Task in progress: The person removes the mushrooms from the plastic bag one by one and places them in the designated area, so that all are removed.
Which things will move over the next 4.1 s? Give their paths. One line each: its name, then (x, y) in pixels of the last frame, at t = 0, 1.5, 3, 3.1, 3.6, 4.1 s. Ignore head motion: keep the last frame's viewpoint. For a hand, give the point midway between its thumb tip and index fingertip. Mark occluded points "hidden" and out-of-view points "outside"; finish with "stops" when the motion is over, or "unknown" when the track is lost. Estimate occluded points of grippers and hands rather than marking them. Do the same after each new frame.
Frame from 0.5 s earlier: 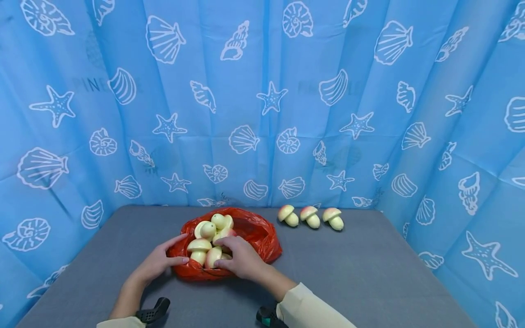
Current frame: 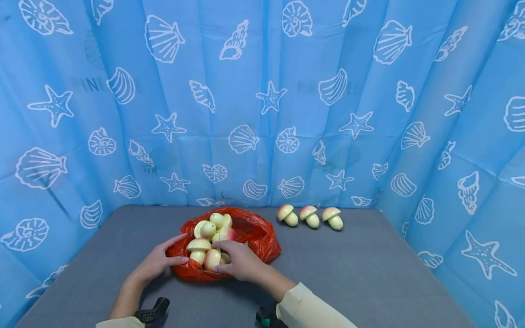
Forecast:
cream and pink toy mushroom: (215, 259) (250, 222) (328, 183) (332, 183) (347, 190) (353, 204)
right hand: (216, 258) (253, 221) (332, 181) (337, 182) (352, 188) (359, 202)

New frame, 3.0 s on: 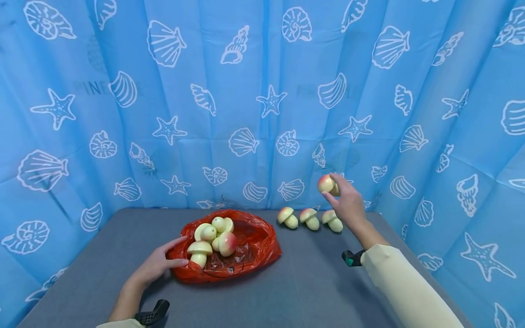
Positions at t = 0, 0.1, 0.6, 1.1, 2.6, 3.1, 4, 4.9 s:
cream and pink toy mushroom: (327, 185) (332, 185) (347, 192) (352, 206) (354, 219) stops
right hand: (332, 184) (336, 184) (352, 190) (358, 204) (361, 218) (363, 218) (351, 193) (311, 189)

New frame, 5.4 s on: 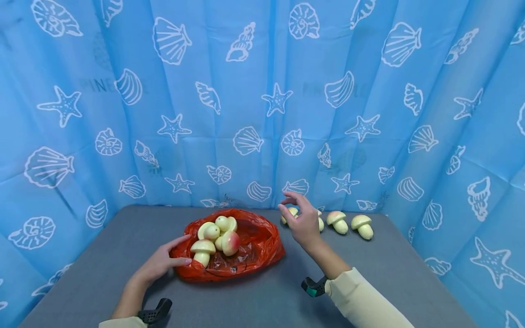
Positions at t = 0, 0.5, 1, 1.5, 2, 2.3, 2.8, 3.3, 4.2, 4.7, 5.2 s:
cream and pink toy mushroom: (229, 242) (229, 242) (229, 242) (229, 242) (224, 242) (224, 242) (225, 243) (230, 234) (265, 199) (287, 195) (315, 196)
right hand: (286, 199) (255, 215) (233, 227) (223, 235) (227, 238) (229, 239) (230, 239) (237, 232) (269, 201) (291, 197) (320, 197)

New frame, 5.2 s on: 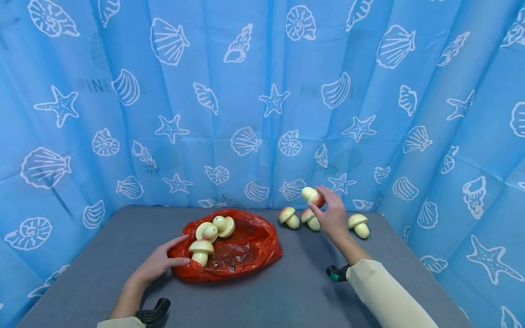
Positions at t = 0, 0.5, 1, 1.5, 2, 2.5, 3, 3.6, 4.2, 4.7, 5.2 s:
cream and pink toy mushroom: (313, 196) (343, 196) (361, 203) (377, 214) (382, 226) (381, 233) stops
right hand: (317, 196) (348, 196) (367, 202) (383, 212) (388, 224) (387, 231) (390, 232) (389, 232) (379, 216) (350, 205) (316, 203)

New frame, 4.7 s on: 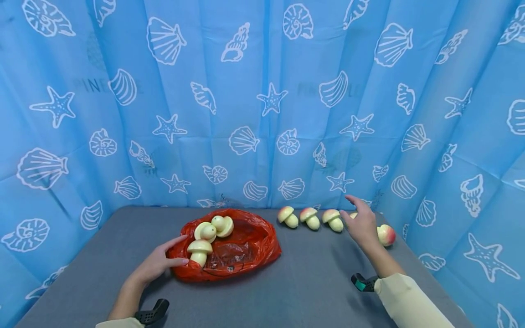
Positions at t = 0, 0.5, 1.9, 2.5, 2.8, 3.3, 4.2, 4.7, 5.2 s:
right hand: (348, 204) (314, 202) (245, 218) (226, 225) (222, 227) (216, 227) (211, 228) (213, 229) (218, 223)

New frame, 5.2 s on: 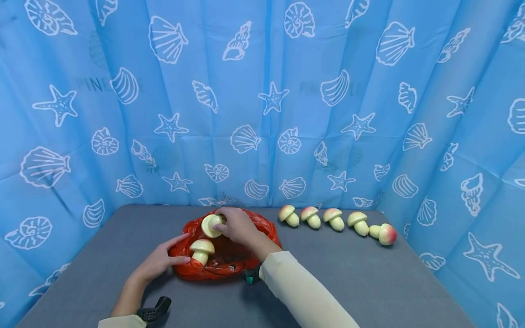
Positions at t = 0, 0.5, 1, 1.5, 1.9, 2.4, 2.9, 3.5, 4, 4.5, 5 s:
cream and pink toy mushroom: (212, 225) (226, 213) (246, 209) (269, 209) (286, 220) (290, 232) (291, 234) (292, 236) (291, 242) (290, 241) (291, 235)
right hand: (219, 222) (232, 209) (253, 206) (279, 208) (296, 222) (300, 234) (303, 237) (305, 237) (306, 222) (295, 228) (294, 231)

